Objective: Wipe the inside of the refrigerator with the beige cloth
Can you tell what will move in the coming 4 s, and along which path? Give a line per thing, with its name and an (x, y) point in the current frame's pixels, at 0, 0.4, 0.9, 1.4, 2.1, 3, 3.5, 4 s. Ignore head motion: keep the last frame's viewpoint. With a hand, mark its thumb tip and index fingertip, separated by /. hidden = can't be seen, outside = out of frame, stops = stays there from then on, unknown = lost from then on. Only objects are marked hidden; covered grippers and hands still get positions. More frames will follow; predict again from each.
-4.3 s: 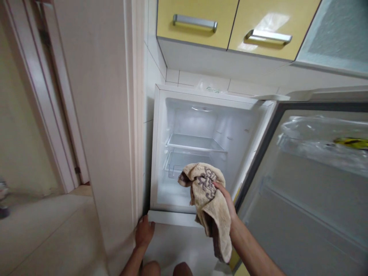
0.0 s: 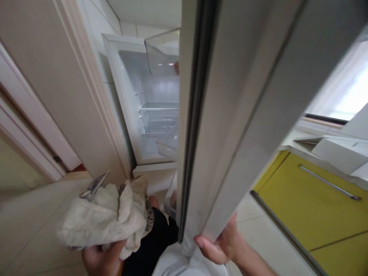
beige cloth: (109, 217) (77, 235) (108, 223) (133, 201) (182, 160) (228, 143) (236, 148) (236, 148)
white upper refrigerator door: hidden (161, 98) (160, 91) (168, 91) (161, 97) stops
left hand: (129, 229)/(106, 221) (100, 238)/(71, 236) (109, 222)/(98, 220) (134, 199)/(122, 197) unknown

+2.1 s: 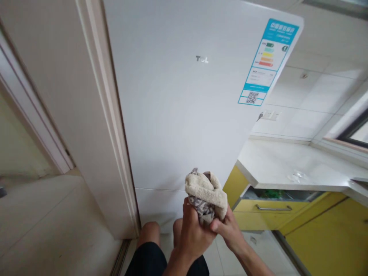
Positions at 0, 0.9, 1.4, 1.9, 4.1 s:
beige cloth: (206, 195) (260, 169) (271, 178) (271, 178) (245, 193)
right hand: (213, 223)/(205, 190) (258, 172)/(261, 163) (198, 241)/(199, 226) (184, 258)/(187, 238) (256, 201)/(256, 191)

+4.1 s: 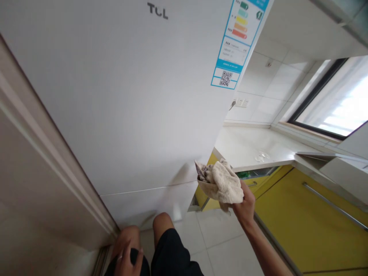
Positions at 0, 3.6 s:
beige cloth: (221, 182) outside
white upper refrigerator door: (144, 88) (130, 103)
left hand: (143, 247)/(136, 238) outside
right hand: (231, 190)/(231, 179) (62, 235)/(59, 229)

